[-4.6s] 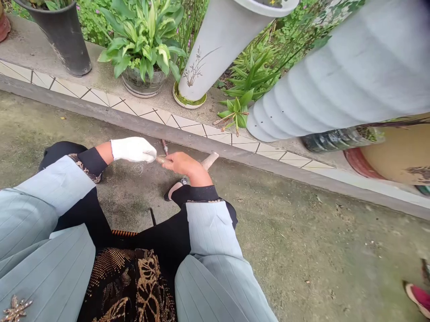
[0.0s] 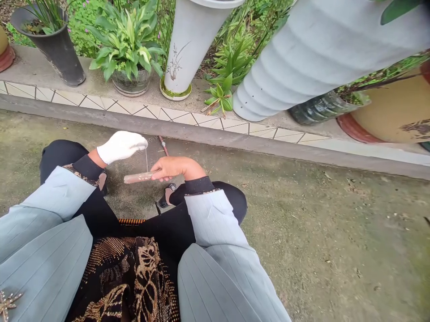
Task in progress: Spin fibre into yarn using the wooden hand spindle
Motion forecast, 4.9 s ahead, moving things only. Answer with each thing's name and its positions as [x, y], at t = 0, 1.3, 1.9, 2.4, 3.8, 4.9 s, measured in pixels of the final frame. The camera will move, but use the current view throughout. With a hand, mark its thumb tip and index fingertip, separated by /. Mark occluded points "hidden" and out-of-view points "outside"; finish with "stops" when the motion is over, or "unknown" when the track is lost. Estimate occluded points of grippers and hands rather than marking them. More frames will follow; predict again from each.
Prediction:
curved wooden hand spindle: [152, 175] [183, 151] [183, 138] [155, 178] [168, 165] [167, 143]
thin fibre strand: [146, 158] [156, 151] [156, 145] [148, 164] [151, 155] [154, 148]
left hand: [144, 147]/[145, 146] [147, 154]/[145, 157] [146, 153]/[146, 157] [145, 156]/[145, 157] [147, 153]/[146, 154] [147, 152]/[147, 154]
right hand: [153, 180]/[159, 182] [172, 147]/[177, 152] [175, 134]/[178, 142] [157, 183]/[161, 184] [164, 169]/[166, 170] [162, 146]/[165, 150]

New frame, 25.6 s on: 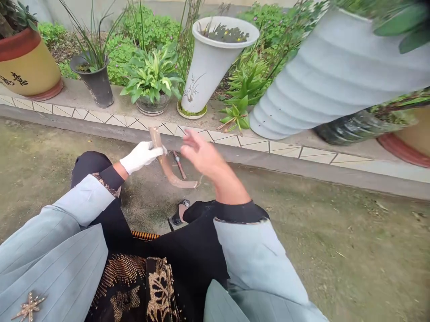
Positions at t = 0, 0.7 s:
curved wooden hand spindle: [167, 168] [181, 156]
left hand: [166, 150]/[166, 153] [165, 159]/[163, 163]
right hand: [169, 156]/[173, 134] [177, 154]/[174, 154]

